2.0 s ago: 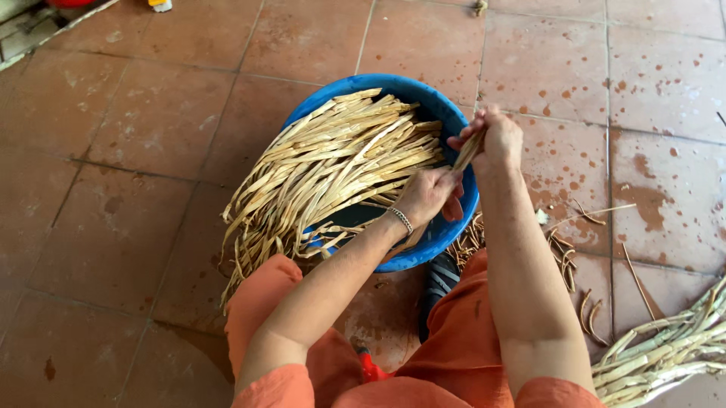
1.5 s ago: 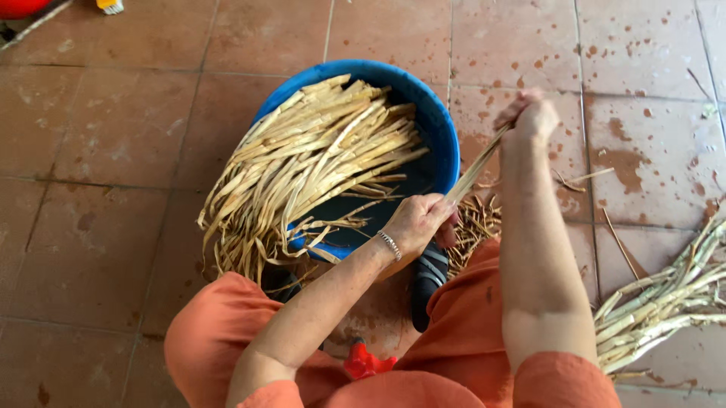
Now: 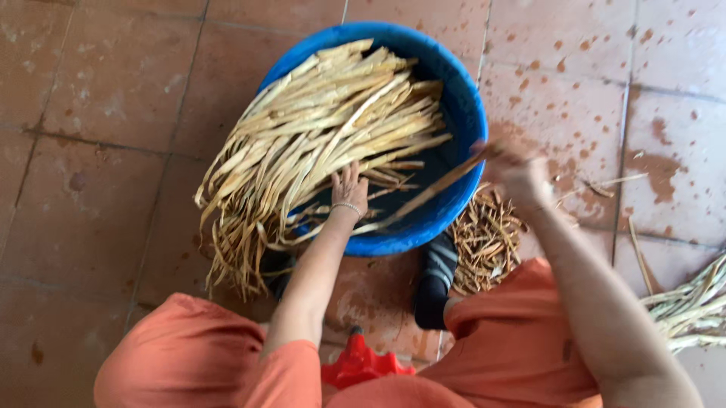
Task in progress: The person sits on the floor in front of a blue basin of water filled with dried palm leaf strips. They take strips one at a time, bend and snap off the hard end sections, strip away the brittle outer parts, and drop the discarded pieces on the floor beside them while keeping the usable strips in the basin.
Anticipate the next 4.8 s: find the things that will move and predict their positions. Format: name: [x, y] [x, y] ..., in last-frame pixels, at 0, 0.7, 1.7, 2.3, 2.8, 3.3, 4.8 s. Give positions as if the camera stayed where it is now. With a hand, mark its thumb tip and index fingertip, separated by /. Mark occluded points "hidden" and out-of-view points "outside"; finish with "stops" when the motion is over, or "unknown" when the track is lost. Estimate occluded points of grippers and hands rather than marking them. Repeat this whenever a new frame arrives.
bunch of dried palm leaf strips: [437, 188] [445, 179] [434, 184] [432, 181] [449, 159] [478, 159] [497, 155]
left hand: [364, 190]/[364, 181] [387, 199]/[395, 195] [450, 120]/[460, 133] [444, 114]/[449, 139] [458, 144]/[458, 164] [465, 184]/[460, 198] [358, 208]/[359, 203]
right hand: [487, 156]/[481, 148] [513, 97]/[503, 96] [457, 95]/[440, 104] [453, 95]/[431, 112] [475, 78]/[467, 90] [529, 71]/[525, 78] [660, 89]/[650, 86]

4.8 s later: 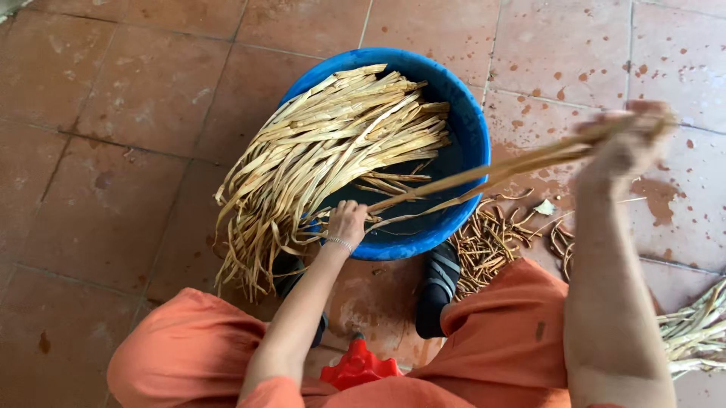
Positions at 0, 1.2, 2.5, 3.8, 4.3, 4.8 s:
bunch of dried palm leaf strips: [499, 170] [437, 194] [420, 187] [457, 146] [462, 158] [500, 166]
left hand: [365, 217]/[367, 213] [399, 175]/[398, 174] [423, 123]/[426, 123] [442, 166]/[444, 171] [449, 204]/[447, 212] [451, 249]/[445, 255]
right hand: [647, 112]/[639, 111] [446, 139]/[439, 153] [427, 110]/[409, 112] [474, 88]/[469, 96] [525, 87]/[518, 92] [594, 106]/[592, 108]

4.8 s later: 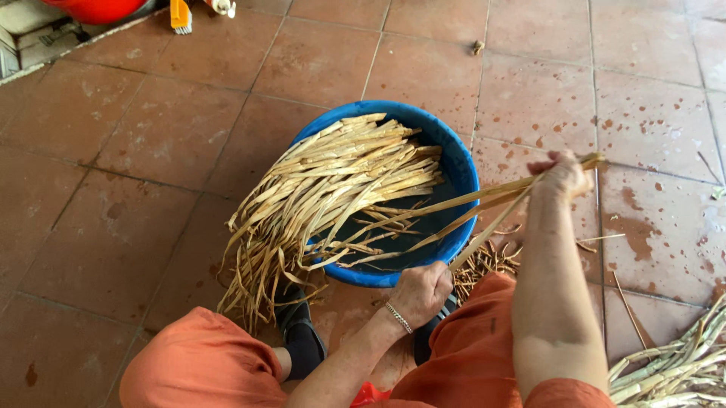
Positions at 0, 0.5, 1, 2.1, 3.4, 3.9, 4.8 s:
bunch of dried palm leaf strips: [488, 198] [524, 211] [440, 206] [412, 215] [453, 169] [486, 196] [438, 208]
left hand: [448, 272]/[442, 278] [400, 286]/[398, 292] [388, 267]/[388, 241] [380, 195]/[383, 198] [433, 190]/[426, 199] [423, 235]/[418, 255] [359, 212]/[355, 208]
right hand: [565, 149]/[564, 151] [639, 161]/[623, 164] [459, 160]/[459, 159] [420, 175]/[413, 180] [487, 127]/[484, 131] [559, 154]/[554, 153] [436, 182]/[432, 184]

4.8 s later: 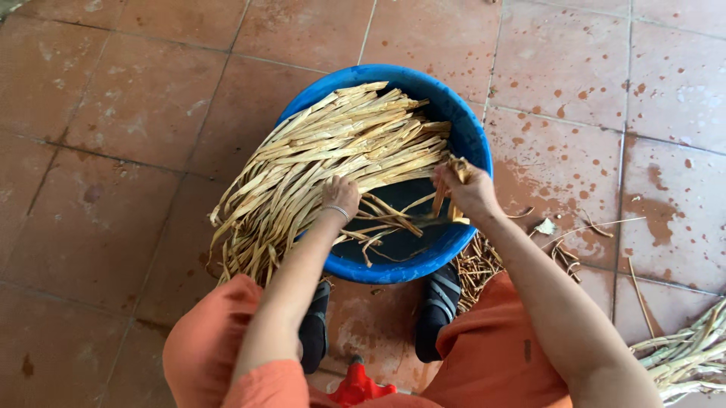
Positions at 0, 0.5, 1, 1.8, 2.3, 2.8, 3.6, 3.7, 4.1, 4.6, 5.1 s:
bunch of dried palm leaf strips: [445, 195] [469, 205] [467, 180] [394, 185] [403, 167] [406, 174] [401, 173] [401, 174] [394, 177] [390, 176] [406, 171]
left hand: [357, 193]/[354, 189] [379, 176]/[376, 173] [382, 172]/[390, 150] [320, 140]/[326, 135] [335, 151]/[329, 144] [353, 180]/[354, 182] [358, 179]/[356, 174] [365, 183]/[362, 178] [378, 186]/[377, 156] [370, 170]/[370, 156] [359, 149]/[365, 140]
right hand: [444, 165]/[440, 167] [488, 137]/[490, 144] [497, 126]/[492, 127] [401, 186]/[391, 162] [389, 163]/[384, 160] [392, 166]/[395, 158] [388, 164]/[392, 153] [387, 165]/[391, 153] [386, 169]/[386, 155] [384, 169]/[383, 154] [378, 155]/[381, 142]

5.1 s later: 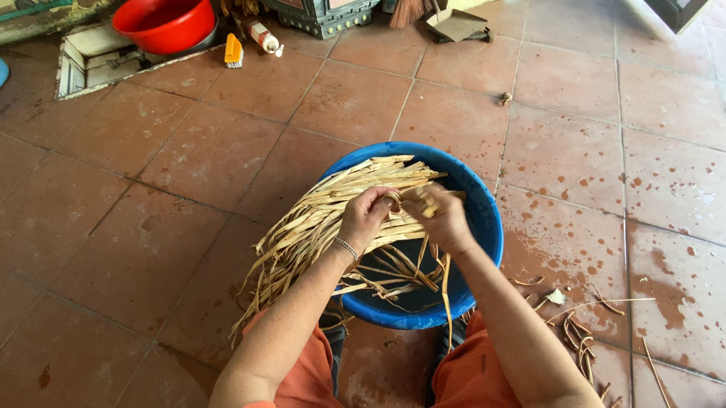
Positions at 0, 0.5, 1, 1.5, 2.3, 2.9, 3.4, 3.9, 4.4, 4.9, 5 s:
bunch of dried palm leaf strips: [429, 221] [438, 225] [434, 226] [430, 221] [449, 219] [496, 236] [539, 265] [557, 284] [579, 305] [559, 278] [543, 256]
left hand: [391, 201]/[396, 195] [406, 221]/[413, 200] [415, 205]/[419, 199] [421, 195]/[426, 198] [454, 208]/[452, 227] [471, 258]/[465, 274] [490, 302]/[480, 315] [462, 321]/[455, 320] [425, 316]/[421, 293] [390, 299]/[391, 262] [386, 298]/[389, 257]
right hand: [408, 205]/[411, 195] [444, 175]/[440, 169] [422, 191]/[426, 183] [434, 173]/[428, 173] [476, 167]/[476, 168] [562, 187]/[559, 190] [643, 230]/[637, 232] [673, 262]/[674, 264] [721, 322]/outside [722, 276]/outside [676, 234]/[697, 232]

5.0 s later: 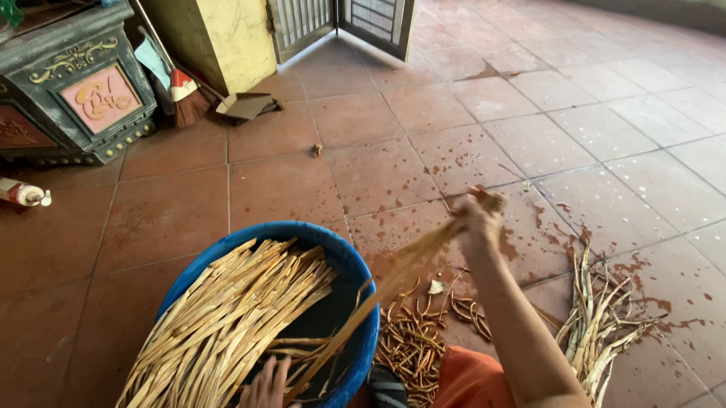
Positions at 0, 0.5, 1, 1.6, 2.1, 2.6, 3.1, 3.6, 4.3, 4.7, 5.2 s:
bunch of dried palm leaf strips: [403, 266] [329, 314] [332, 318] [307, 269] [376, 229] [538, 210] [621, 344] [579, 387] stops
left hand: [303, 396]/[284, 351] [308, 407]/[301, 367] [300, 405]/[288, 385] [334, 294]/[314, 272] [279, 325]/[274, 325] [366, 217]/[367, 195] [394, 297]/[405, 271] [310, 341]/[311, 321] [256, 384]/[255, 373] [249, 391]/[249, 381] [253, 389]/[252, 381]
right hand: [466, 202]/[475, 194] [331, 285]/[334, 281] [319, 315]/[326, 305] [279, 218]/[282, 228] [446, 157]/[437, 167] [712, 235]/[689, 233] outside outside outside outside outside

